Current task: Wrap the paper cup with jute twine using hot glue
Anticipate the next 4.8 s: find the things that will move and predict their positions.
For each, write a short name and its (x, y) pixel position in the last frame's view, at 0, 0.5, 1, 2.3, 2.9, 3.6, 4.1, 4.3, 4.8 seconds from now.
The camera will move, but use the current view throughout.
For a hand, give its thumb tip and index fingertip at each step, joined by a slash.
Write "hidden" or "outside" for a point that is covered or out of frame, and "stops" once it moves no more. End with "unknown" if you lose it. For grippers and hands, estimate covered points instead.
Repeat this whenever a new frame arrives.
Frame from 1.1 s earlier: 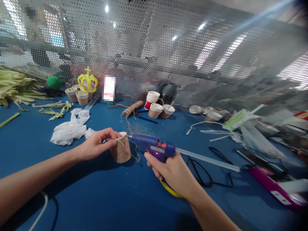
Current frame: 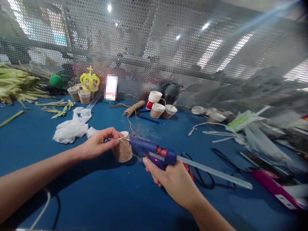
twine-wrapped paper cup: (123, 148) (123, 148) (123, 147) (122, 147) (122, 148) (123, 152) (125, 153) (125, 154) (127, 164)
blue hot glue gun: (155, 153) (152, 155) (157, 151) (169, 129) (164, 134) (166, 137) stops
jute twine strand: (138, 157) (138, 157) (138, 157) (138, 157) (138, 157) (133, 148) (135, 146) (136, 145) (137, 142)
left hand: (120, 140)/(116, 143) (119, 140)/(116, 143) (120, 139)/(116, 143) (118, 139)/(115, 142) (119, 140)/(116, 143) (122, 148)/(118, 151) (123, 149)/(120, 153) (123, 150)/(120, 154) (124, 153)/(120, 155)
right hand: (144, 158)/(148, 169) (141, 161)/(145, 171) (145, 156)/(153, 170) (160, 131)/(160, 138) (164, 131)/(171, 141) (139, 147)/(139, 151) (139, 145)/(138, 149) (138, 145)/(137, 148) (139, 146)/(136, 145)

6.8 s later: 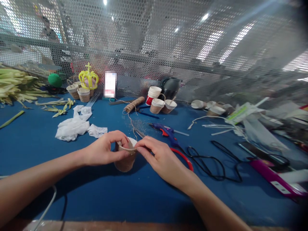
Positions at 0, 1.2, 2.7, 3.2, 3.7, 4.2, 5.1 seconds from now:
twine-wrapped paper cup: (125, 157) (125, 155) (125, 145) stops
blue hot glue gun: (167, 132) (167, 132) (166, 119) (160, 141) (157, 146) (157, 149) (158, 146)
jute twine strand: (135, 147) (132, 147) (130, 124) stops
left hand: (129, 153)/(126, 151) (130, 149)/(126, 152) (124, 141)/(121, 144) (123, 137)/(119, 140) (124, 138)/(120, 141) (125, 140)/(121, 141) (125, 140)/(120, 141)
right hand: (138, 147)/(134, 151) (135, 148)/(131, 148) (160, 129)/(162, 131) (150, 147)/(151, 155) (150, 149)/(150, 153) (149, 151)/(153, 158) (152, 148)/(149, 153)

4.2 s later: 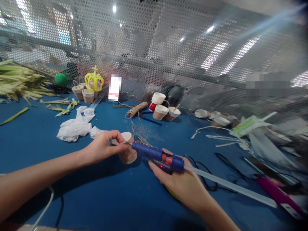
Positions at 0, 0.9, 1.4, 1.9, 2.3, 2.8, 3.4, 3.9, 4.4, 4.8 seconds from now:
blue hot glue gun: (160, 158) (162, 156) (162, 156) (163, 151) (163, 150) (163, 150) (162, 153) (159, 157) (163, 154) (164, 151)
right hand: (152, 159)/(156, 167) (155, 157)/(152, 162) (155, 158)/(153, 164) (154, 158)/(155, 164) (153, 155)/(158, 166) (153, 155)/(157, 165) (153, 158)/(155, 168) (150, 162)/(154, 169) (151, 160)/(155, 169) (154, 156)/(158, 166)

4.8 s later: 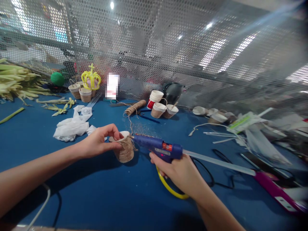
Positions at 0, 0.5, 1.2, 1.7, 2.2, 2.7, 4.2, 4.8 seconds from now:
twine-wrapped paper cup: (124, 148) (124, 148) (124, 148) (124, 148) (125, 151) (126, 155) (127, 162) (125, 164)
blue hot glue gun: (160, 148) (160, 145) (168, 130) (164, 134) (166, 138) stops
jute twine strand: (133, 141) (133, 141) (133, 141) (133, 141) (135, 145) (137, 146) (138, 145) (136, 148)
left hand: (122, 145)/(116, 140) (122, 146)/(116, 141) (123, 145)/(119, 144) (121, 144)/(118, 145) (123, 150)/(121, 151) (124, 155)/(121, 155) (123, 157)/(121, 157) (120, 156)/(120, 154)
right hand: (151, 154)/(155, 164) (149, 150)/(154, 159) (165, 130)/(167, 138) (159, 133)/(163, 137) (139, 145)/(140, 150) (141, 145)/(142, 152) (139, 145)/(139, 148) (138, 148)/(135, 152)

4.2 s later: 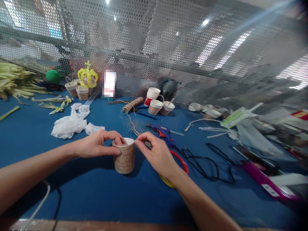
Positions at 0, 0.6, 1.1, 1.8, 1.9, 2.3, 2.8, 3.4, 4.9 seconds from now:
twine-wrapped paper cup: (125, 157) (123, 159) (122, 159) (121, 159) (121, 159) (120, 162) (123, 149) (122, 148) (124, 152)
jute twine strand: (135, 140) (134, 142) (131, 144) (132, 146) (131, 146) (129, 146) (131, 142) (127, 146) (134, 145)
left hand: (121, 152)/(119, 152) (118, 150)/(118, 149) (124, 153)/(121, 149) (122, 152)/(118, 152) (122, 152)/(119, 151) (124, 150)/(124, 154) (122, 142)/(120, 144) (121, 137)/(118, 142) (122, 147)/(119, 150)
right hand: (136, 141)/(137, 143) (135, 143)/(133, 147) (133, 144)/(131, 149) (134, 146)/(129, 148) (133, 146)/(130, 149) (132, 148)/(128, 151) (136, 147)/(133, 143) (131, 153)/(128, 155) (163, 132)/(163, 133)

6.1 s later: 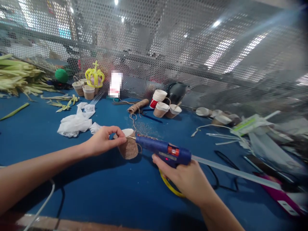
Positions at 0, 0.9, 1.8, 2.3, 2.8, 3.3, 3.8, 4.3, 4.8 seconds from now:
blue hot glue gun: (165, 151) (165, 150) (167, 147) (167, 144) (168, 144) (168, 144) (168, 143) (168, 143) (166, 148)
right hand: (155, 154)/(155, 159) (160, 158)/(152, 156) (162, 159)/(152, 158) (157, 149)/(168, 168) (156, 149)/(168, 165) (156, 149)/(164, 163) (156, 150)/(165, 164) (156, 150)/(166, 165) (154, 153)/(162, 166)

